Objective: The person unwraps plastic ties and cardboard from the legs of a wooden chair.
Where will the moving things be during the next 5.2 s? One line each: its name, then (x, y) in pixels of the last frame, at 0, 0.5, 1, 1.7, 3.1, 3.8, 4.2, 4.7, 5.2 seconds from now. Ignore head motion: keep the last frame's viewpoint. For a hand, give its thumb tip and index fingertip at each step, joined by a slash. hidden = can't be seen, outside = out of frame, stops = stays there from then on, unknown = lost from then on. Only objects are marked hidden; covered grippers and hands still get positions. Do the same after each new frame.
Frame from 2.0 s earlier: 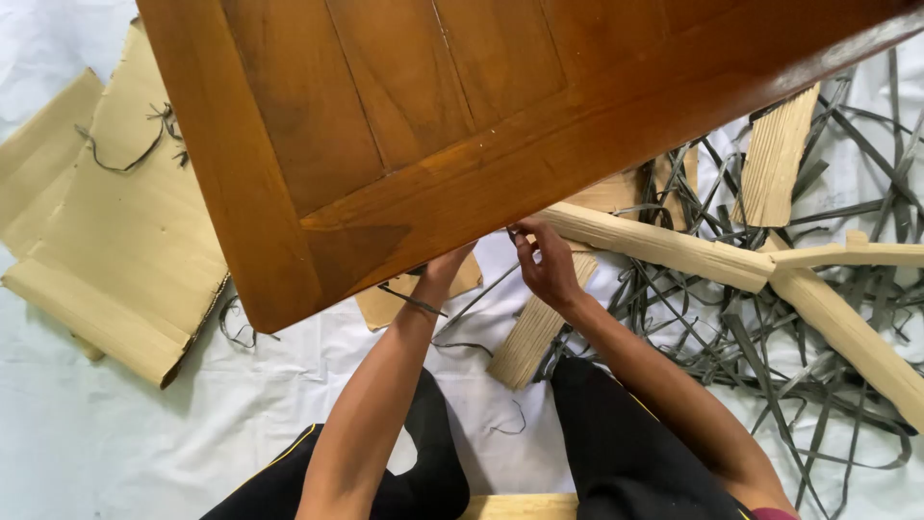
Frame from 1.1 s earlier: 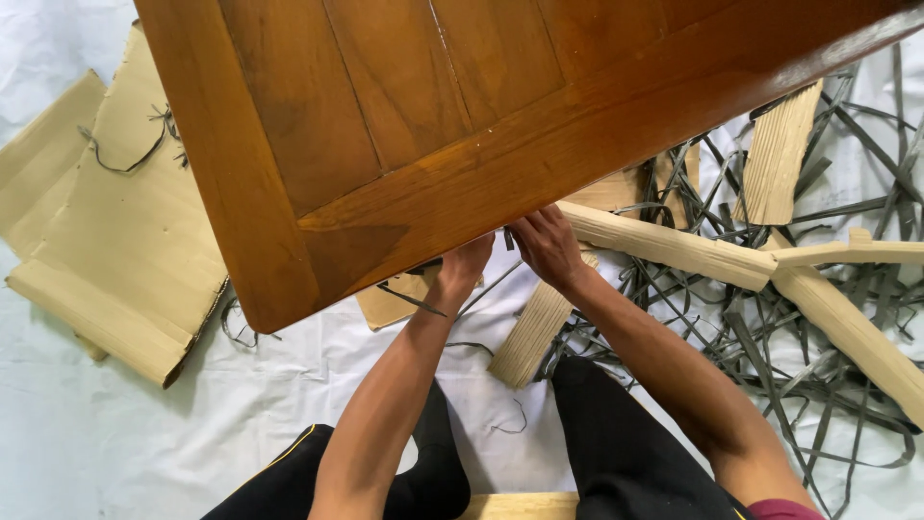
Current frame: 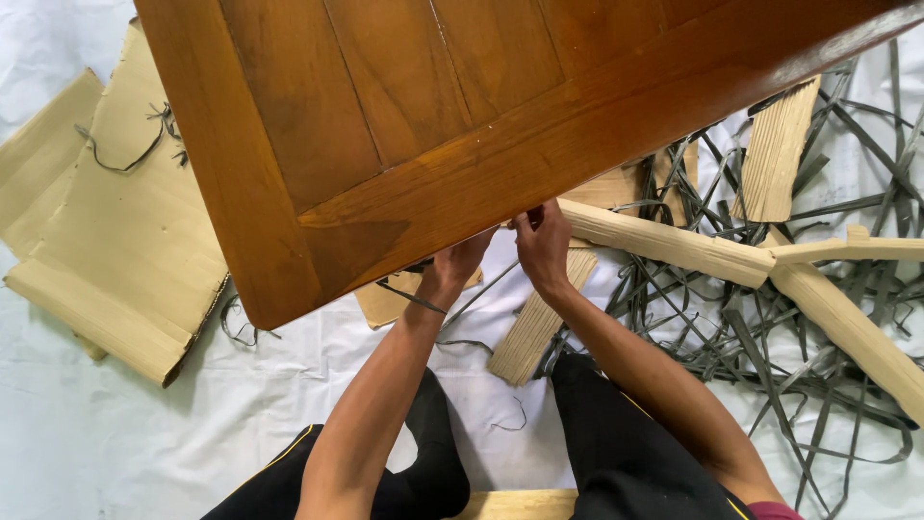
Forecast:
dark plastic tie: (520, 221) (513, 221) (513, 222) (506, 222) (509, 222) (496, 214) stops
short corrugated cardboard strip: (537, 322) (537, 322) (537, 322) (537, 322) (537, 322) (536, 331) (548, 338) (557, 336) (557, 336)
left hand: (501, 217)/(502, 210) (498, 213)/(500, 210) (494, 213)/(492, 215) (496, 215)/(489, 211) (494, 224)/(490, 214) (490, 306)/(487, 283) (481, 335)/(473, 310) (396, 311)/(378, 288) (351, 221)/(333, 202)
right hand: (518, 205)/(523, 205) (510, 212)/(509, 213) (508, 217)/(507, 221) (507, 216)/(505, 222) (516, 215)/(522, 216) (546, 296)/(542, 272) (561, 321)/(557, 299) (611, 314)/(599, 290) (328, 272)/(326, 191)

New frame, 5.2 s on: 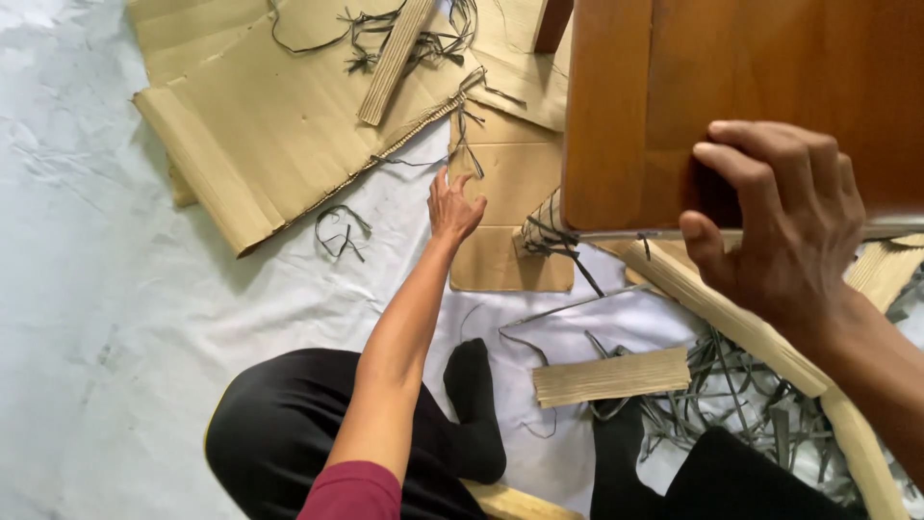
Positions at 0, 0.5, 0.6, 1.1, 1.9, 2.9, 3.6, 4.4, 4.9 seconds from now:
curled dark plastic tie: (341, 233) (341, 233) (341, 233) (343, 224) (482, 285) (666, 361) (762, 390) (704, 322) (663, 318)
thin dark plastic tie: (465, 144) (465, 144) (445, 162) (373, 199) (472, 297) (619, 329) (714, 364) (608, 324) (558, 332)
left hand: (480, 197)/(469, 174) (480, 175)/(462, 160) (451, 181)/(443, 169) (366, 249)/(354, 241) (464, 271)/(463, 272) (592, 292)/(599, 299) (689, 313)/(697, 315) (553, 331)/(560, 316) (609, 264)/(615, 274)
right hand: (681, 208)/(709, 149) (669, 201)/(698, 138) (670, 202)/(699, 138) (673, 201)/(702, 138) (819, 222)/(923, 129) (870, 198)/outside (737, 329)/(732, 284) (700, 293)/(689, 299) (665, 309)/(647, 320)

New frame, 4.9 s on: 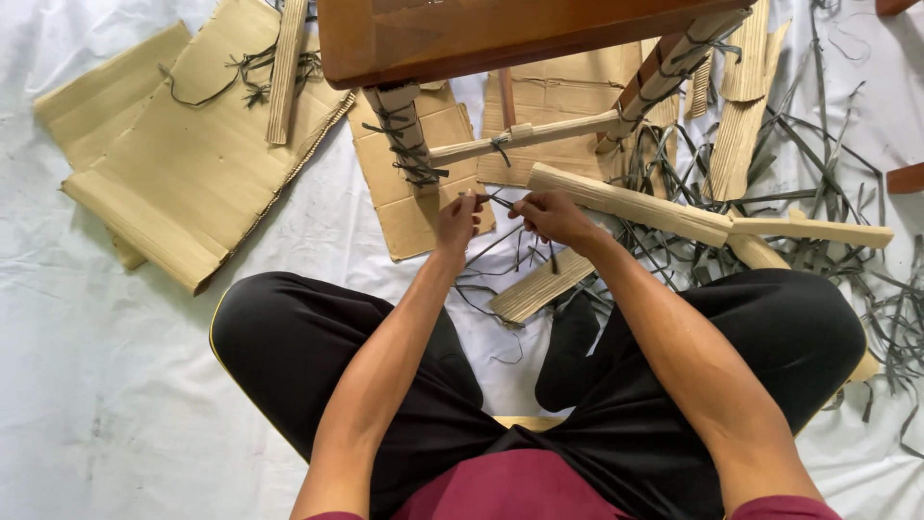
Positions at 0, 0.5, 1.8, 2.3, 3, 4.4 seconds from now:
curled dark plastic tie: (498, 201) (488, 197) (476, 193) (472, 185) (477, 154) (468, 173)
left hand: (473, 192)/(487, 202) (425, 191)/(426, 198) (475, 146)/(470, 152) (469, 155)/(465, 155) (476, 168)/(476, 159) (466, 155)/(468, 157)
right hand: (515, 204)/(512, 220) (527, 196)/(528, 220) (475, 200)/(470, 205) (473, 194)/(465, 202) (484, 138)/(480, 147) (472, 197)/(470, 198)

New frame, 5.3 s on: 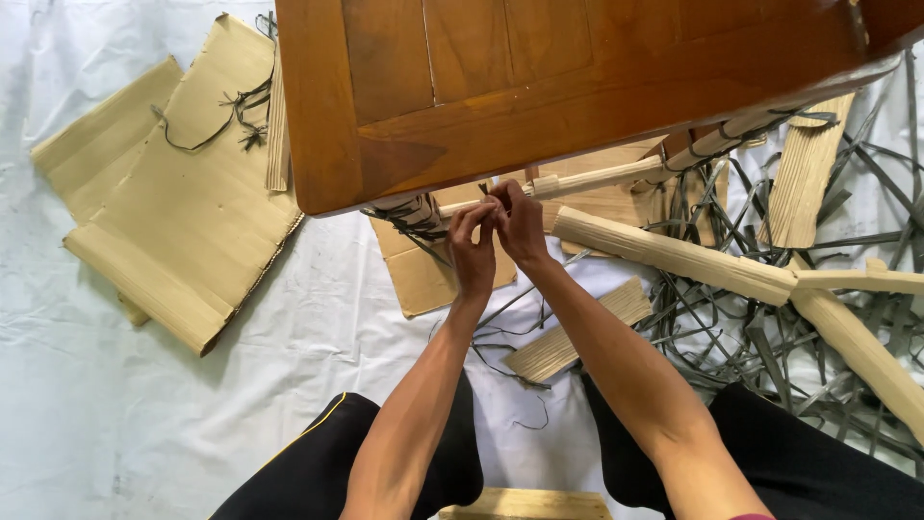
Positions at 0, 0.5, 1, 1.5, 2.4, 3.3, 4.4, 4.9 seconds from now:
left hand: (491, 214)/(489, 204) (477, 186)/(480, 189) (489, 186)/(482, 192) (490, 176)/(484, 176) (464, 199)/(468, 183) (487, 191)/(485, 190) (484, 197)/(483, 197) (482, 199)/(485, 195)
right hand: (495, 199)/(495, 194) (490, 197)/(487, 201) (494, 202)/(498, 191) (489, 189)/(497, 187) (502, 218)/(497, 205) (492, 213)/(486, 205) (497, 193)/(503, 199) (490, 199)/(490, 198)

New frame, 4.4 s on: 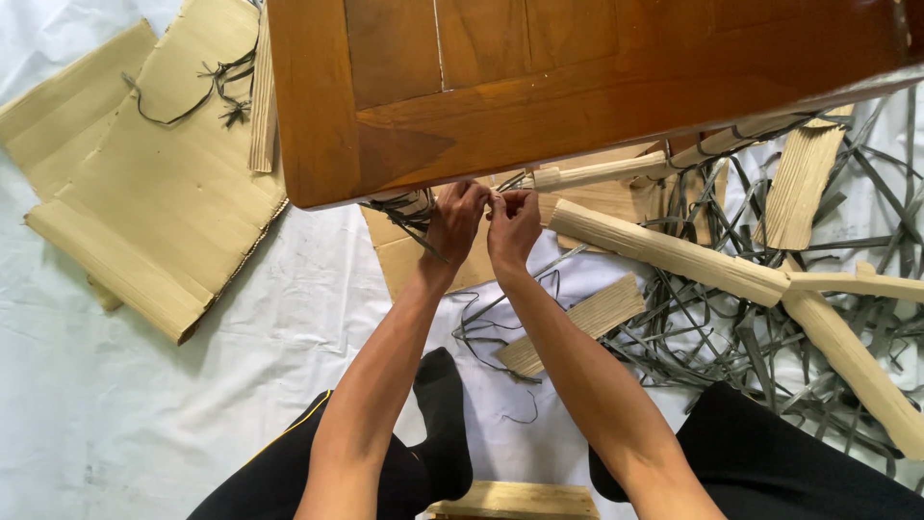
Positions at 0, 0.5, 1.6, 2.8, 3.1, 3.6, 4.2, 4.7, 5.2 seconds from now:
right hand: (497, 192)/(503, 198) (490, 197)/(490, 196) (490, 198)/(485, 197) (493, 200)/(488, 198) (493, 199)/(491, 200) (490, 202)/(484, 200) stops

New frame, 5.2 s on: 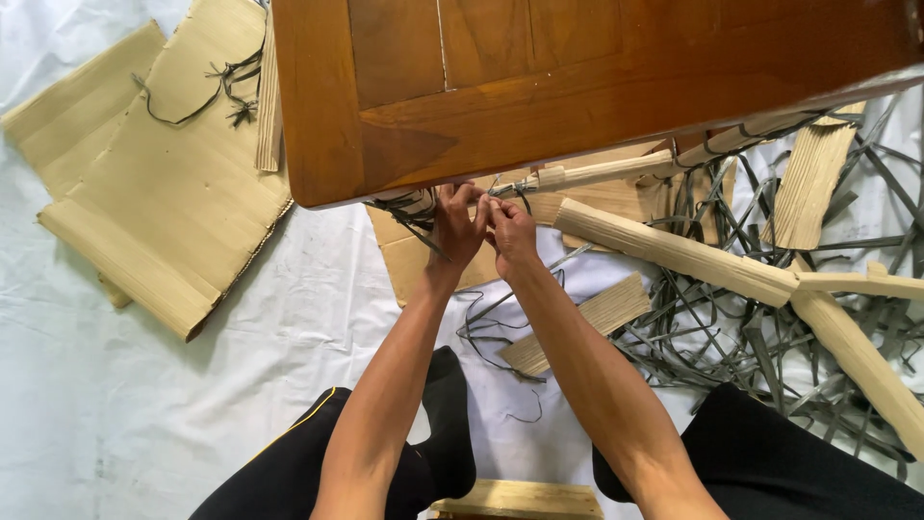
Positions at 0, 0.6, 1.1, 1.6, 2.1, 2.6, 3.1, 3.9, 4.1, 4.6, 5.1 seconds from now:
curled dark plastic tie: (492, 191) (491, 193) (489, 197) (492, 210) stops
thin dark plastic tie: (476, 306) (476, 306) (476, 306) (476, 306) (477, 294) (459, 289) (468, 282) (477, 262) (464, 260) (462, 228) (454, 214)
left hand: (485, 198)/(481, 197) (481, 196)/(475, 195) (479, 197)/(475, 194) (473, 194)/(474, 182) (482, 305)/(477, 303) (461, 301)/(459, 292) (464, 271)/(463, 254) (484, 214)/(474, 192) (488, 193)/(482, 204) (475, 226)/(465, 207) (455, 213)/(445, 214)
right hand: (492, 200)/(486, 199) (490, 200)/(488, 205) (498, 203)/(496, 210) (557, 228)/(550, 230) (548, 292)/(559, 280) (560, 288)/(568, 288) (485, 271)/(482, 276) (478, 220)/(472, 223) (469, 220)/(462, 214) (462, 241)/(457, 234) (468, 239)/(469, 239)

